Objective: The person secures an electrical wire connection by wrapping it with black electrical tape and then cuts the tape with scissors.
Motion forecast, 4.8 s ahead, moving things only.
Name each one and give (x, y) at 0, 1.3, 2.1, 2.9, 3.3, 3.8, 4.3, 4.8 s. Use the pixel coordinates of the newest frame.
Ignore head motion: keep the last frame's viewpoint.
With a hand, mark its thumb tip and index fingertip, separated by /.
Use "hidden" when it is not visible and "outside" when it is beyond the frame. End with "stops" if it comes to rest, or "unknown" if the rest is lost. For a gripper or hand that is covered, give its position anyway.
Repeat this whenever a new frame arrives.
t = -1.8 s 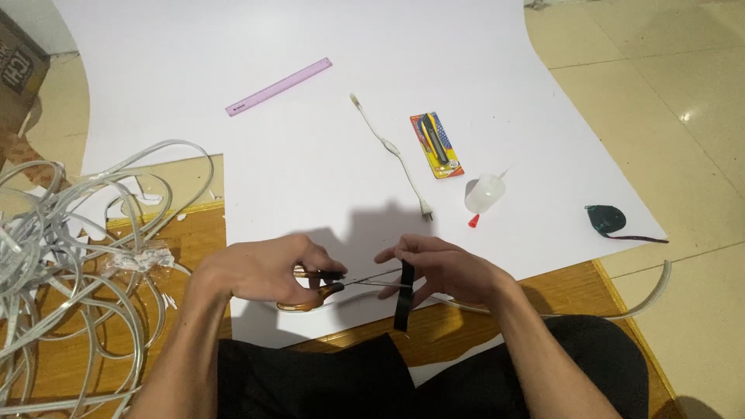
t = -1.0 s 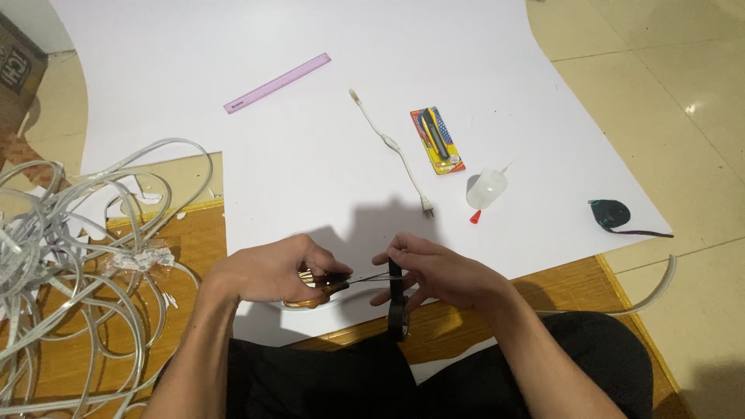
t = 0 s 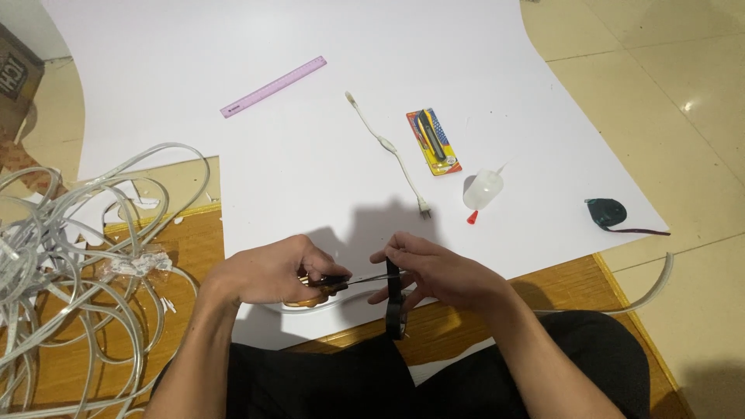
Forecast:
scissors: (338, 283) (301, 262) (339, 234) (152, 253) (180, 247) (183, 229) (179, 242) (188, 257)
black electrical tape roll: (395, 318) (399, 293) (400, 290) (408, 258) (405, 255) (409, 252) (411, 247) (414, 248)
short clear LED strip with pin connector: (547, 311) (547, 311) (547, 311) (547, 311) (547, 311) (547, 311) (547, 311) (456, 318)
small piece of black tape: hidden (400, 244) (370, 239) (183, 287) hidden hidden hidden (193, 295)
left hand: (315, 303)/(344, 290) (320, 303)/(315, 283) (363, 247)/(353, 237) (182, 276)/(169, 271) (206, 281)/(192, 265) (195, 260)/(193, 257) (221, 256)/(214, 260) (279, 225)/(275, 219)
right hand: (389, 246)/(385, 263) (400, 226)/(395, 236) (397, 223)/(388, 232) (408, 257)/(396, 207) (404, 249)/(400, 204) (410, 233)/(407, 211) (415, 226)/(414, 222) (414, 235)/(415, 229)

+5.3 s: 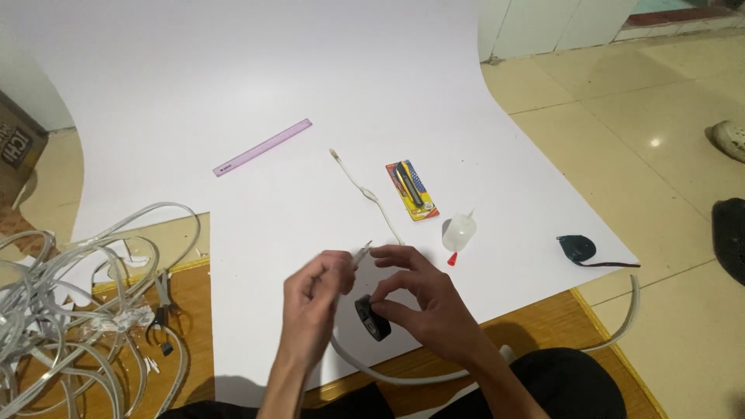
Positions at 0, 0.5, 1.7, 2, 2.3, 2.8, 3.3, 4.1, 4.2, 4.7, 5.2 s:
black electrical tape roll: (372, 318) (382, 311) (386, 327) (380, 314) (381, 324) (366, 348) (370, 353) (368, 306) (371, 304) (357, 301) (346, 295)
short clear LED strip with pin connector: (442, 378) (397, 373) (403, 363) (407, 367) (407, 372) (396, 373) (394, 374) (407, 371) (411, 370) (461, 362) (461, 361)
left hand: (342, 268)/(358, 278) (354, 278)/(373, 261) (362, 280)/(379, 269) (363, 284)/(380, 272) (348, 277)/(372, 274) (350, 283)/(380, 277) (326, 285)/(381, 279) (385, 324)/(359, 315) (392, 326)/(367, 308) (371, 321)/(361, 301) (363, 305)/(354, 304)
right hand: (373, 313)/(378, 312) (385, 320)/(382, 322) (384, 322)/(383, 319) (381, 320)/(382, 320) (380, 324)/(383, 324) (368, 349)/(378, 347) (366, 329)/(377, 329) (378, 285)/(379, 283) (377, 296)/(377, 290) (380, 286)/(377, 282) (377, 266)/(376, 265)

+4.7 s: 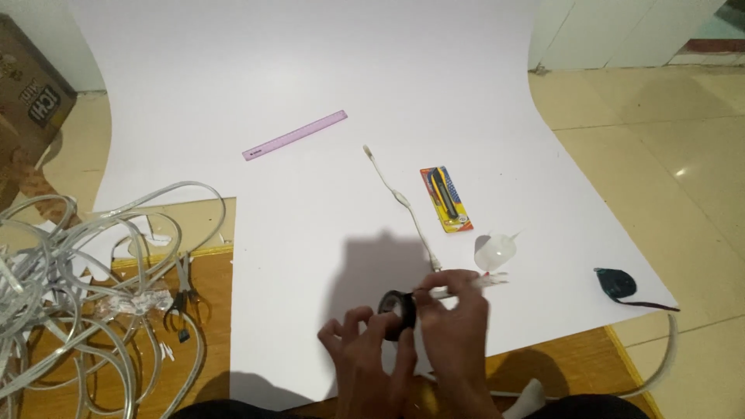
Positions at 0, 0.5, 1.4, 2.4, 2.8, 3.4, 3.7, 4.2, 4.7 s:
black electrical tape roll: (397, 314) (390, 308) (380, 305) (376, 312) (372, 309) (381, 322) (374, 319) (361, 333) (345, 341)
short clear LED strip with pin connector: (501, 393) (498, 395) (492, 396) (489, 392) (505, 401) (449, 397) (458, 394) (446, 362) (441, 403)
left hand: (410, 338)/(402, 315) (408, 322)/(399, 319) (395, 304)/(395, 307) (387, 314)/(394, 323) (392, 310)/(388, 317) (397, 314)/(395, 303) (384, 314)/(383, 303) (363, 300)/(365, 293) (355, 304)/(363, 303)
right hand: (422, 301)/(420, 297) (424, 282)/(425, 280) (426, 284)/(423, 288) (416, 304)/(407, 292) (412, 306)/(399, 295) (398, 296)/(397, 301) (399, 282)/(392, 242) (453, 216)/(501, 197) (409, 308)/(394, 305)

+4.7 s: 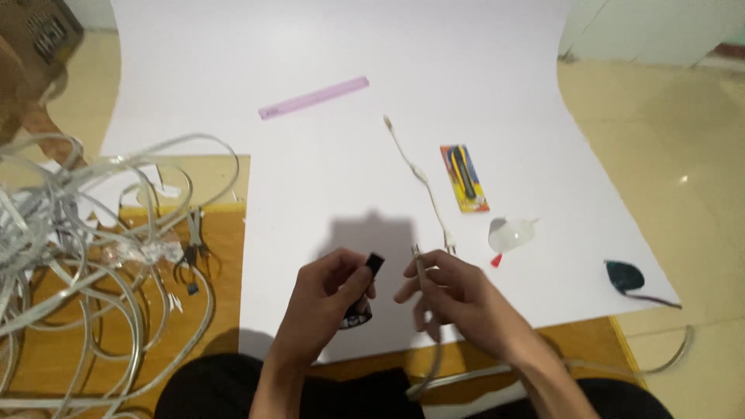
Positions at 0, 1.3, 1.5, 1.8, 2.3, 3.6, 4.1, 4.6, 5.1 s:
black electrical tape roll: (355, 312) (363, 303) (362, 303) (363, 302) (366, 303) (383, 297) (386, 309) (387, 302) (405, 311)
short clear LED strip with pin connector: (448, 379) (431, 397) stops
left hand: (368, 276)/(375, 276) (398, 301)/(398, 310) (399, 300)/(399, 310) (399, 300)/(398, 310) (400, 303)/(398, 310) (413, 301)/(414, 300) (411, 302)/(412, 299) (412, 302)/(412, 303) (420, 328)/(417, 315)
right hand: (422, 285)/(406, 280) (401, 313)/(386, 309) (399, 313)/(387, 310) (401, 313)/(386, 308) (401, 316)/(388, 309) (420, 304)/(436, 282) (420, 307)/(420, 290) (421, 313)/(418, 288) (429, 307)/(413, 313)

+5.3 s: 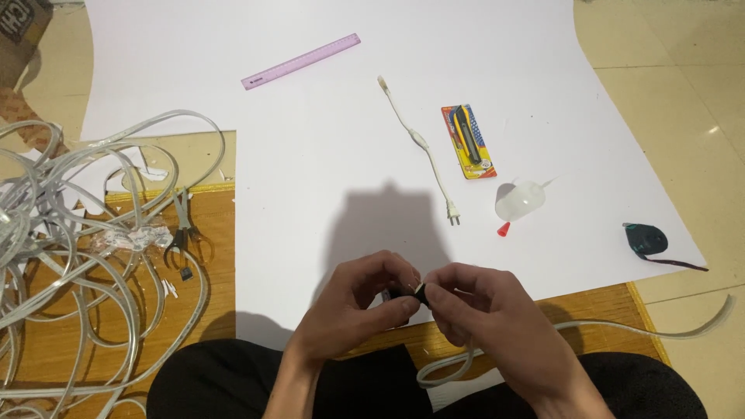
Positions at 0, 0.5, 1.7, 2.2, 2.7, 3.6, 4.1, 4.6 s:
black electrical tape roll: (393, 296) (384, 290) (391, 302) (403, 303) (408, 318) (404, 304) (397, 290) (396, 285)
short clear LED strip with pin connector: (428, 375) (428, 377) (439, 376) (441, 376) (442, 374) (444, 372) (447, 393) (442, 389)
left hand: (416, 311)/(416, 296) (414, 297)/(413, 293) (425, 317)/(430, 289) (422, 311)/(428, 287) (421, 314)/(427, 298) (426, 297)/(439, 274) (429, 286)/(437, 271) (428, 280)/(436, 268)
right hand: (428, 294)/(414, 302) (436, 278)/(416, 296) (441, 294)/(439, 284) (441, 297)/(436, 275) (448, 306)/(436, 289) (464, 294)/(441, 266) (456, 286)/(443, 261) (452, 276)/(447, 261)

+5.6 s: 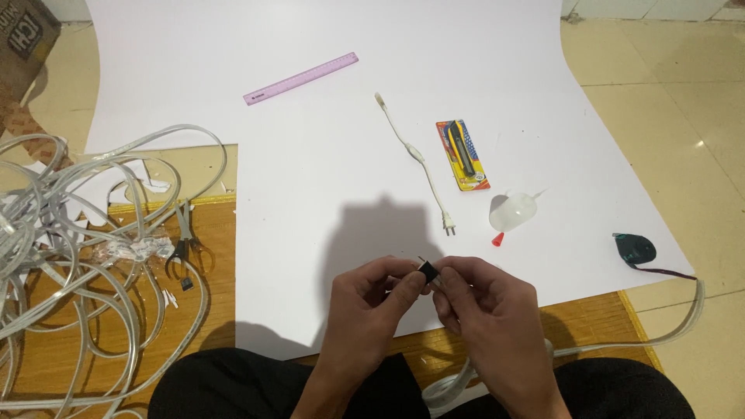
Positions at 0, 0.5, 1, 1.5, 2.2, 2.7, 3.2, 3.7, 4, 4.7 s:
black electrical tape roll: (389, 291) (388, 295) (387, 292) (385, 295) (383, 296) (384, 293) (376, 299) (318, 266) (342, 284) (392, 314)
short clear LED strip with pin connector: (440, 393) (441, 395) (438, 395) (434, 395) (425, 388) (432, 393) (426, 390) (423, 358) (515, 303) (593, 343)
left hand: (425, 285)/(429, 276) (420, 284)/(427, 275) (422, 284)/(428, 272) (419, 283)/(425, 279) (416, 278)/(422, 276) (418, 283)/(424, 272) (410, 282)/(411, 279) (316, 244)/(324, 239) (320, 241)/(340, 243) (388, 257)/(402, 262)
right hand: (441, 276)/(423, 272) (430, 277)/(424, 281) (434, 276)/(425, 271) (425, 277)/(417, 279) (424, 273)/(418, 267) (422, 276)/(417, 274) (414, 287)/(423, 259) (427, 383)/(423, 384) (531, 324)/(529, 321) (714, 402)/(699, 417)

